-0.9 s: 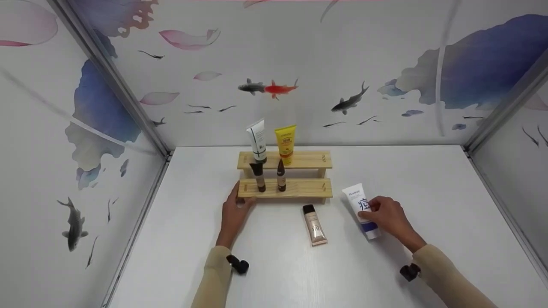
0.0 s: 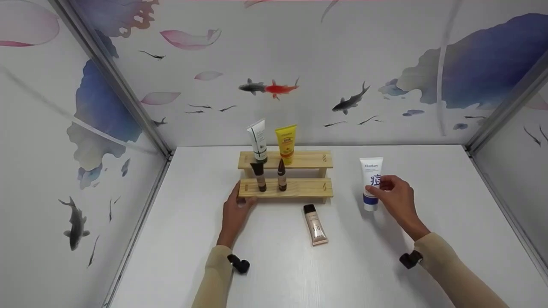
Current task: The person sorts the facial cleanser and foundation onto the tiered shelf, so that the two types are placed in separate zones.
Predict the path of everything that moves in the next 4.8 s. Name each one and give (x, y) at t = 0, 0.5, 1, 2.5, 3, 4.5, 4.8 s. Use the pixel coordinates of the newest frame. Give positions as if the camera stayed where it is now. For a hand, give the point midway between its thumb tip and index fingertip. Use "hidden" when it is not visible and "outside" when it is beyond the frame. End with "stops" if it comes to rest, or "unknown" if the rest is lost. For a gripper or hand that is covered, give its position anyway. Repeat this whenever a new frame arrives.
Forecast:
white and blue facial cleanser tube: (371, 182) (365, 168) (352, 154) (310, 142) stops
right hand: (375, 184) (369, 172) (355, 159) (314, 145) (315, 145) (329, 200) (328, 212)

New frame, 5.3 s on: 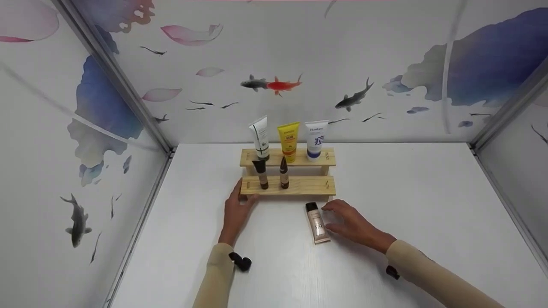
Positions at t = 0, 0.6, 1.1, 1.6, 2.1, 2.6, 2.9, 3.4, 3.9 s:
beige foundation tube with black cap: (318, 223) (316, 223) (313, 219) (320, 213) (334, 196) (333, 183) (327, 180) (314, 176) (308, 177)
right hand: (327, 219) (319, 224) (323, 225) (329, 213) (343, 194) (339, 179) (331, 175) (316, 170) (310, 170)

